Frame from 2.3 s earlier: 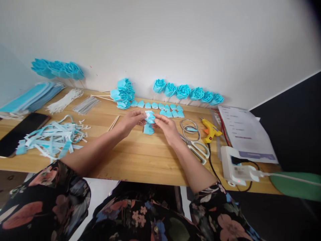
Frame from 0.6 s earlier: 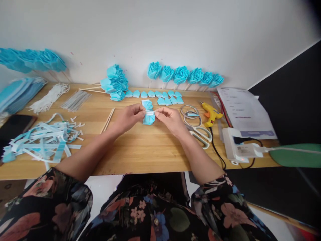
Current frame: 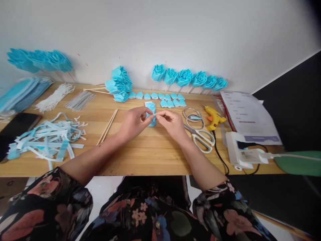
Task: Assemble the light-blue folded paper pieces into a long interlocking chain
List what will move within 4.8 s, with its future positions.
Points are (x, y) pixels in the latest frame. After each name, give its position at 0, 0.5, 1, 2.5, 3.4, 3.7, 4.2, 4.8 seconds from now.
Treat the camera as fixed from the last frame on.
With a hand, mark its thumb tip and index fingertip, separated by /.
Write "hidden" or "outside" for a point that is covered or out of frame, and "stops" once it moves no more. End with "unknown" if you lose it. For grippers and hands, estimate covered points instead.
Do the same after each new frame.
left hand: (153, 116)/(152, 116) (152, 116)/(152, 119) (143, 106)/(142, 111) (155, 111)/(150, 114) (153, 113)/(152, 114) (154, 114)/(152, 114) stops
right hand: (156, 116)/(154, 118) (156, 117)/(153, 119) (160, 112)/(159, 115) (160, 112)/(159, 115) (158, 114)/(155, 113) stops

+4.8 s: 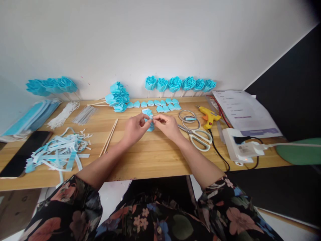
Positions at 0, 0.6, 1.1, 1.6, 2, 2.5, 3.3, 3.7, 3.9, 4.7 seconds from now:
left hand: (149, 121)/(149, 121) (148, 121)/(149, 121) (150, 119)/(147, 122) (151, 123)/(148, 125) (150, 123)/(147, 124) (150, 123)/(147, 124) (145, 114)/(145, 119) (149, 120)/(150, 122) (151, 120)/(150, 121) (146, 117)/(145, 120)
right hand: (152, 120)/(151, 121) (153, 120)/(151, 121) (154, 119)/(154, 119) (152, 121)/(154, 123) (152, 122)/(152, 124) (153, 122)/(154, 124) (157, 117)/(158, 119) (154, 120)/(154, 122) (153, 121)/(153, 123) (155, 119)/(156, 121)

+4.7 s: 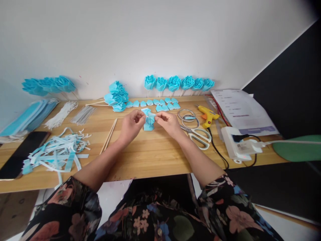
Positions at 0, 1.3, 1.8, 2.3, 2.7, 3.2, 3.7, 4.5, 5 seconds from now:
light-blue folded paper petal: (151, 119) (161, 108) (162, 107) (162, 108) (158, 112) (162, 108) (164, 108) hidden hidden
chain strip of light-blue folded paper pieces: (147, 120) (147, 120) (147, 120) (147, 120) (147, 120) (163, 122) (161, 121) (143, 110) (144, 111)
left hand: (145, 116)/(144, 119) (135, 112)/(138, 113) (141, 110)/(142, 112) (144, 112)/(142, 114) (152, 111)/(150, 113) (158, 121)/(160, 120) (155, 127)/(159, 127) (147, 115)/(149, 114) (148, 116)/(151, 116)
right hand: (154, 118)/(155, 120) (164, 108)/(163, 104) (166, 107)/(166, 107) (165, 108)/(166, 108) (161, 112)/(160, 112) (165, 108)/(165, 108) (167, 106)/(167, 106) (152, 123)/(153, 121) (154, 121)/(153, 122)

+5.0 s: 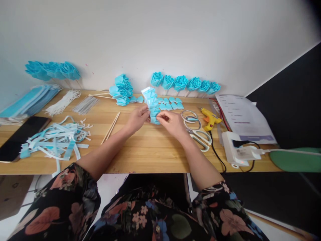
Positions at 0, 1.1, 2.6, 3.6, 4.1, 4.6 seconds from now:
left hand: (152, 112)/(155, 113) (154, 112)/(155, 113) (153, 112)/(153, 104) (153, 110)/(150, 103) (156, 114)/(153, 103) (155, 113)/(154, 102)
right hand: (158, 118)/(157, 119) (158, 118)/(157, 119) (165, 109)/(162, 109) (165, 108)/(160, 105) (158, 115)/(161, 114) (162, 112)/(162, 116)

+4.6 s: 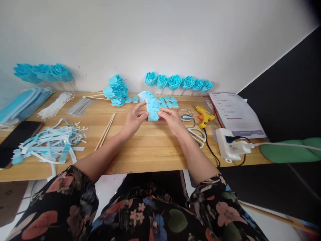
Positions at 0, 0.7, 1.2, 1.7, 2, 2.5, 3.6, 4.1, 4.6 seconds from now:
left hand: (150, 113)/(148, 102) (151, 114)/(150, 103) (151, 114)/(149, 107) (153, 116)/(151, 109) (151, 115)/(149, 107) (153, 116)/(151, 108) (150, 116)/(150, 108) stops
right hand: (157, 111)/(157, 116) (155, 114)/(160, 119) (156, 113)/(158, 118) (152, 118)/(155, 122) (155, 113)/(156, 121) (153, 117)/(157, 121) (154, 118)/(159, 122) (152, 118)/(154, 120) (155, 115)/(156, 119)

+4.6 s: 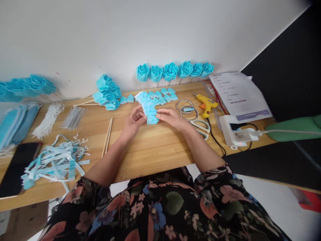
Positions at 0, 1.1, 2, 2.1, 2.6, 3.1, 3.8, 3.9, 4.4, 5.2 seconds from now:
chain strip of light-blue folded paper pieces: (148, 108) (150, 107) (149, 107) (148, 107) (149, 107) (151, 111) (153, 117) stops
left hand: (149, 117)/(145, 106) (151, 119)/(148, 107) (151, 119)/(147, 106) (150, 118)/(146, 105) (150, 118)/(146, 105) (149, 116)/(150, 116) (151, 117)/(148, 122) (153, 118)/(150, 124) (150, 117)/(149, 124) (151, 117)/(148, 122)

